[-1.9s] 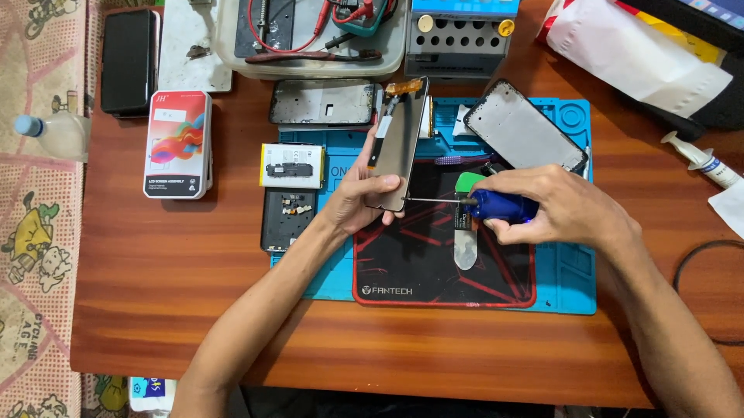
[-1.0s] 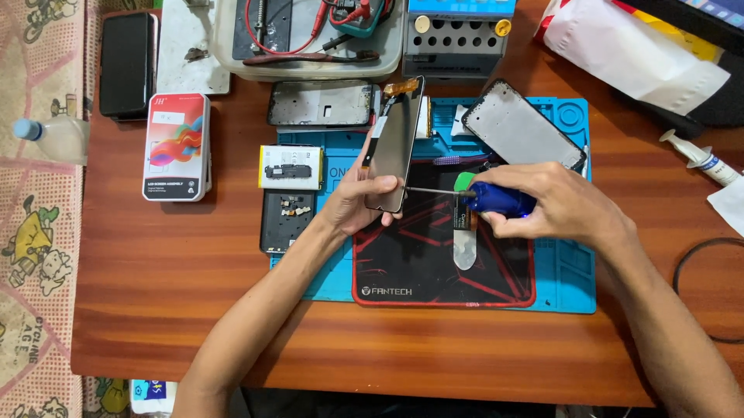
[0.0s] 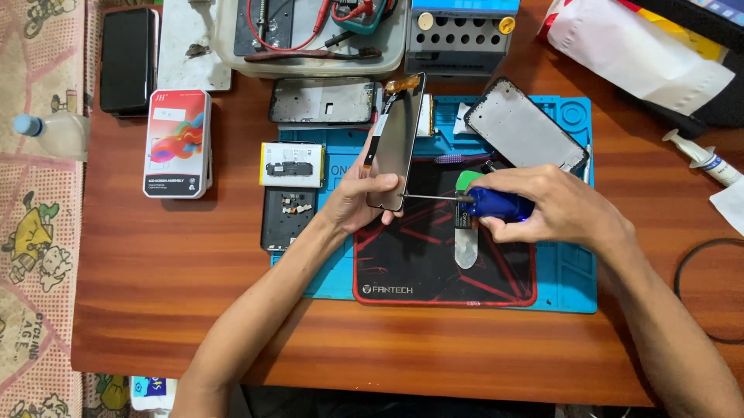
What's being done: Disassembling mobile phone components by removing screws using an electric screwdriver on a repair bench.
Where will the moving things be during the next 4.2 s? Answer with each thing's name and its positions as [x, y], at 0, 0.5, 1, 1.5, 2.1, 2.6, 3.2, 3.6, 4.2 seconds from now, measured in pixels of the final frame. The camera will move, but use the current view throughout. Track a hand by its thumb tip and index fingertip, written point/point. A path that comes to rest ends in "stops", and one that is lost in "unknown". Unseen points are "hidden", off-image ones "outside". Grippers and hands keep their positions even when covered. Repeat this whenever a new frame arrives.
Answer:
blue electric screwdriver: [500, 204] [497, 210] [512, 199] [514, 202] [515, 205] [514, 208] [515, 208] [521, 203] [512, 193]
LCD screen panel with orange flex cable: [395, 142] [395, 142] [386, 135] [385, 131] [387, 132] [388, 132] stops
left hand: [395, 182]/[377, 119] [395, 183]/[377, 119] [395, 175]/[401, 170] [397, 174]/[363, 114] [399, 176]/[364, 114] [400, 175]/[365, 116] [399, 176]/[368, 114] [396, 176]/[367, 117] [396, 182]/[393, 131]
right hand: [485, 225]/[469, 193] [484, 232]/[467, 197] [499, 223]/[484, 189] [502, 222]/[491, 197] [503, 224]/[508, 209] [498, 228]/[492, 205] [499, 228]/[503, 213] [510, 220]/[499, 202] [495, 212]/[480, 175]

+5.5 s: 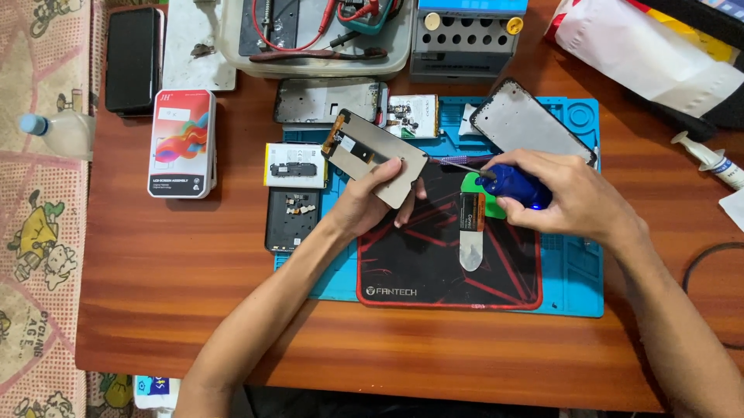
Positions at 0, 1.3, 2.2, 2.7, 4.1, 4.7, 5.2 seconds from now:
blue electric screwdriver: [517, 186] [521, 190] [524, 190] [527, 187] [533, 179] [516, 188] [534, 189]
LCD screen panel with orange flex cable: [374, 157] [376, 155] [376, 154] [376, 155] [481, 160] [456, 166] [257, 173]
left hand: [399, 161]/[419, 186] [400, 163]/[409, 182] [401, 162]/[415, 179] [401, 162]/[411, 180] [441, 212]/[442, 197] [413, 152]/[419, 121] [229, 137]/[293, 122]
right hand: [499, 204]/[489, 168] [505, 210]/[497, 174] [510, 209]/[500, 180] [509, 208]/[502, 177] [489, 181]/[505, 148] [474, 209]/[482, 171] [491, 198]/[499, 171]

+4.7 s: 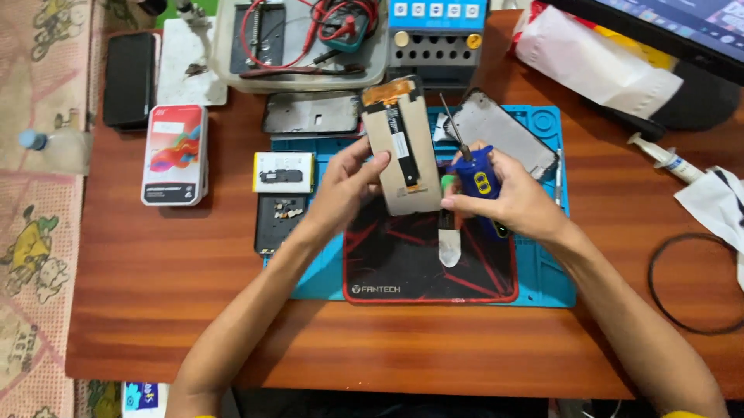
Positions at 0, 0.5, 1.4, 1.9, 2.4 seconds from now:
blue electric screwdriver: [480, 183] [495, 183] [480, 207] [498, 233] [523, 263]
LCD screen panel with orange flex cable: [401, 146] [241, 168] [233, 172] stops
left hand: [387, 155]/[392, 127] [218, 146]/[278, 131] [334, 161]/[334, 157] [403, 234]/[384, 240] [380, 274]/[363, 284]
right hand: [444, 204]/[450, 170] [458, 193]/[465, 169] [452, 232]/[448, 212] [477, 270]/[478, 250] [509, 304]/[504, 280]

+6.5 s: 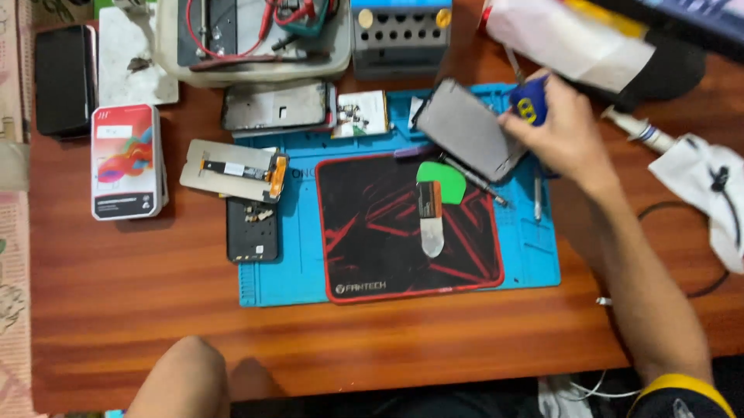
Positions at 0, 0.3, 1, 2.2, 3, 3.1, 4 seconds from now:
blue electric screwdriver: [530, 107] [544, 123] [469, 188] [473, 176] [474, 183] [473, 186] [470, 198]
black-edged phone frame with gray plate: [470, 130] [471, 117] [381, 180] [356, 187] [361, 192] stops
right hand: [505, 121]/[526, 92] [503, 118]/[523, 106] [428, 180]/[438, 173] [458, 196]/[452, 159] [458, 203]/[462, 179] [457, 205]/[460, 180] [455, 217]/[460, 195]

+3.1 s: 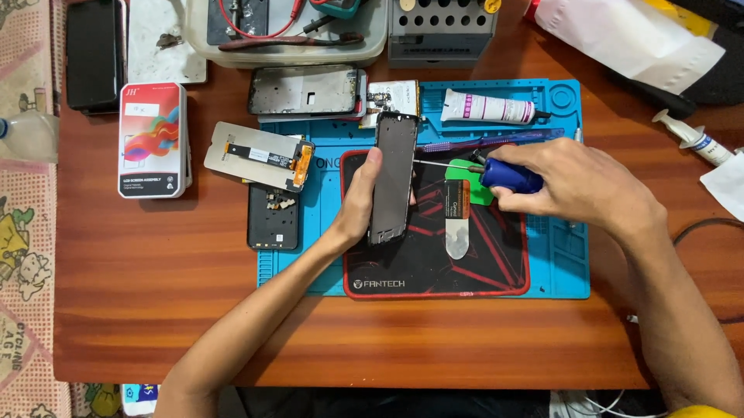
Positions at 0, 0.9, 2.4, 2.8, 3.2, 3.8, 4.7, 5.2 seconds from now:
blue electric screwdriver: [511, 178] [508, 189] [511, 188] [510, 188] [509, 189] [509, 192] [507, 198] [509, 204]
left hand: [376, 150]/[415, 185] [369, 149]/[415, 177] [366, 147]/[418, 177] [368, 149]/[417, 176] [368, 148]/[415, 174] [364, 148]/[415, 172] [358, 146]/[411, 160] [356, 146]/[410, 157]
right hand: [494, 196]/[498, 169] [490, 209]/[496, 185] [493, 209]/[497, 179] [493, 209]/[503, 188] [493, 208]/[510, 196] [493, 212]/[501, 194] [492, 222]/[491, 191] [495, 227]/[494, 197]

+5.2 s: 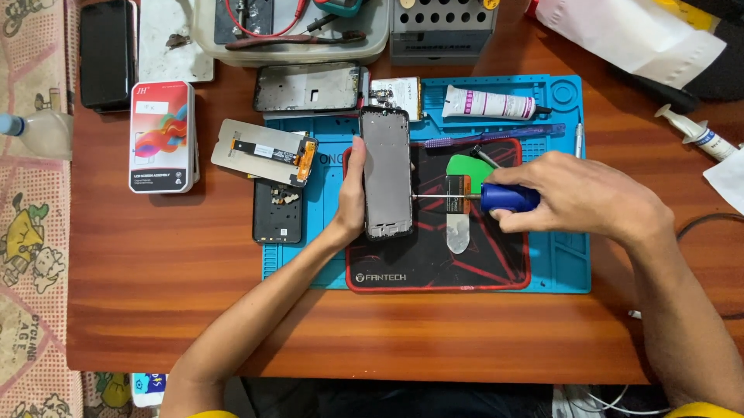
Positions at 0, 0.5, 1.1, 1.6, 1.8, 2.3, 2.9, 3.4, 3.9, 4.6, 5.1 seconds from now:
blue electric screwdriver: [509, 199] [508, 203] [533, 147] [530, 153] [531, 153] [508, 164] [515, 158] [503, 161] [516, 173] stops
black-edged phone frame with gray plate: [386, 173] [386, 172] [383, 172] [385, 171] [387, 172] [402, 200] [405, 174] [377, 148] [350, 146] [357, 150] [359, 152]
left hand: [357, 142]/[411, 153] [354, 141]/[411, 158] [355, 130]/[418, 149] [359, 132]/[416, 144] [364, 134]/[419, 149] [393, 159]/[436, 189] [412, 205]/[422, 144] [408, 167]/[408, 143] [383, 161]/[399, 171] [388, 160]/[402, 171] [391, 161]/[402, 185]
right hand: [494, 221]/[495, 192] [496, 228]/[494, 202] [511, 166]/[516, 139] [510, 171]/[512, 146] [509, 170]/[512, 143] [471, 183]/[475, 149] [475, 165]/[482, 143] [470, 174]/[475, 146] [500, 194]/[507, 179] [498, 197]/[511, 175] [497, 198]/[515, 182]

